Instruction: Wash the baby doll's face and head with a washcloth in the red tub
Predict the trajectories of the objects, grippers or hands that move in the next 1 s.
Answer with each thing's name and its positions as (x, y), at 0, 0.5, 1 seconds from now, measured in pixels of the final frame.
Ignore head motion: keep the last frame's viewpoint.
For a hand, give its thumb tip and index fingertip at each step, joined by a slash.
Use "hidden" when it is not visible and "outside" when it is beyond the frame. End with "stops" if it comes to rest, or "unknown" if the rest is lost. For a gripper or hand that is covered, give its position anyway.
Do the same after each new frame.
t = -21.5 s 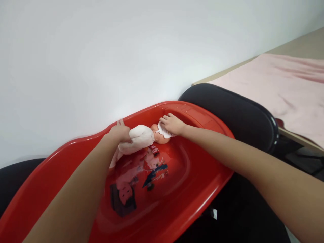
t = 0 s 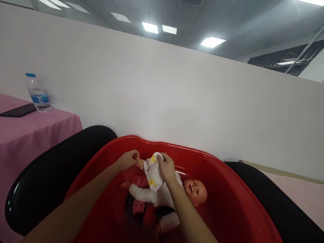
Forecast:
baby doll with white body: (164, 194) (161, 193) (167, 187)
white washcloth with yellow print: (153, 171) (148, 161) (136, 161)
right hand: (158, 155)/(156, 158) (156, 154)/(154, 150) (137, 157)/(135, 156)

